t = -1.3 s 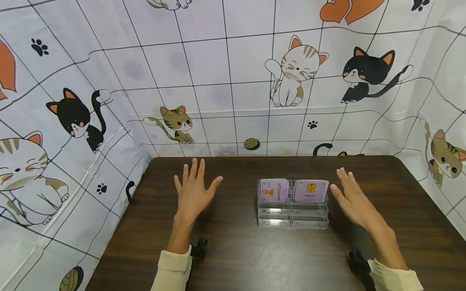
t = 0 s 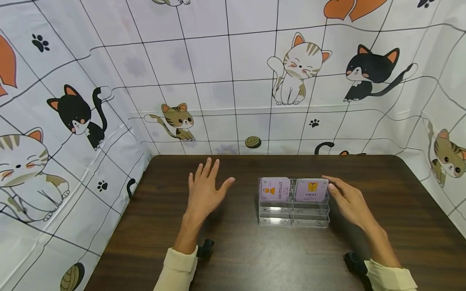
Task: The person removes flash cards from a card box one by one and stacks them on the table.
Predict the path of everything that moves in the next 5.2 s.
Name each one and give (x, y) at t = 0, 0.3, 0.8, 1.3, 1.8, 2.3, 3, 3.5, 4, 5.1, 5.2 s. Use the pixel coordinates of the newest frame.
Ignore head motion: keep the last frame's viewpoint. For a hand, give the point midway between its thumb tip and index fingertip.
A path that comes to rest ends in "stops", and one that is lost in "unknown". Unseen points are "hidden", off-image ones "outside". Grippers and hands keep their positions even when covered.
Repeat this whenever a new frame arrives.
left hand: (228, 170) (232, 171) (241, 174) (249, 178) (255, 184) (260, 186) (266, 182) (268, 183) (268, 185) (266, 179) (265, 177)

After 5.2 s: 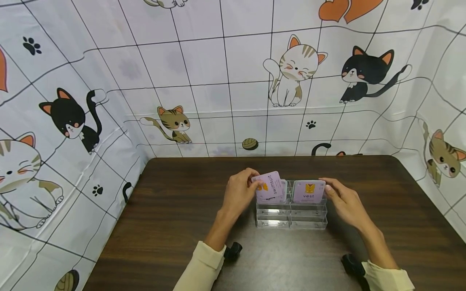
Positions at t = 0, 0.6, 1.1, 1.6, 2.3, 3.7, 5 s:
purple swimsuit flash card: (267, 186) (259, 178) (251, 175) (246, 176) (239, 175) (230, 181) (216, 184)
left hand: (263, 179) (253, 172) (245, 169) (240, 169) (232, 168) (224, 174) (210, 176)

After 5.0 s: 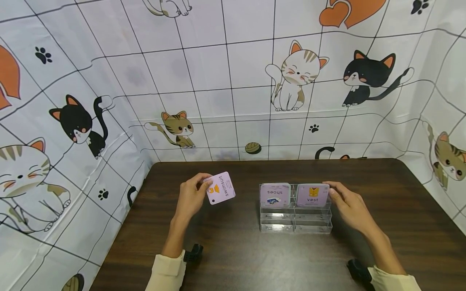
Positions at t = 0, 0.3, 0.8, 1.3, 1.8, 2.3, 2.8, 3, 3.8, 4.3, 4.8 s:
purple swimsuit flash card: (220, 188) (219, 190) (219, 193) (220, 196) (220, 201) (221, 204) (220, 206) (221, 206) (219, 208) stops
left hand: (214, 180) (214, 180) (215, 183) (216, 185) (218, 190) (218, 194) (218, 196) (218, 196) (216, 195) (216, 193) (217, 190)

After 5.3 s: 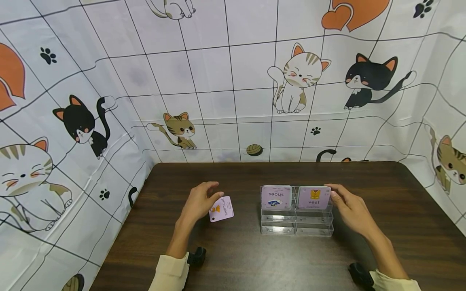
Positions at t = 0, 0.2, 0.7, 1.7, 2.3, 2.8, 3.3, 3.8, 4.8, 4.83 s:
left hand: (223, 188) (225, 187) (229, 186) (239, 188) (244, 189) (249, 190) (253, 189) (258, 189) (268, 189) (269, 189)

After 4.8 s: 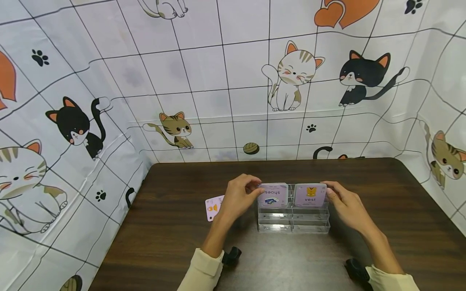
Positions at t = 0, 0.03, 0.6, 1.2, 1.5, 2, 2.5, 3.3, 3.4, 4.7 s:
purple shoes flash card: (274, 196) (274, 196) (273, 196) (273, 196) (272, 196) (269, 190) (267, 187) (263, 188) (262, 188) (258, 191)
left hand: (265, 187) (265, 187) (267, 188) (266, 188) (266, 187) (263, 182) (260, 179) (256, 178) (256, 178) (252, 180)

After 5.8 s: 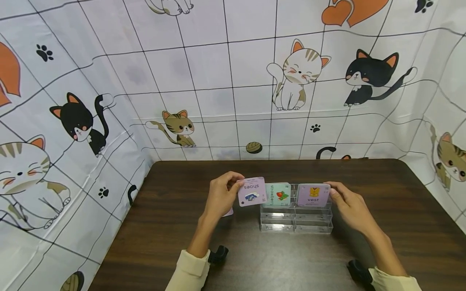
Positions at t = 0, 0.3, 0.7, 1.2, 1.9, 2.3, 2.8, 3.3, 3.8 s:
purple shoes flash card: (252, 192) (248, 192) (247, 194) (245, 196) (236, 199) (233, 199) (231, 200) (228, 201) (226, 201)
left hand: (246, 180) (242, 181) (240, 183) (239, 185) (231, 188) (228, 187) (225, 189) (223, 189) (220, 190)

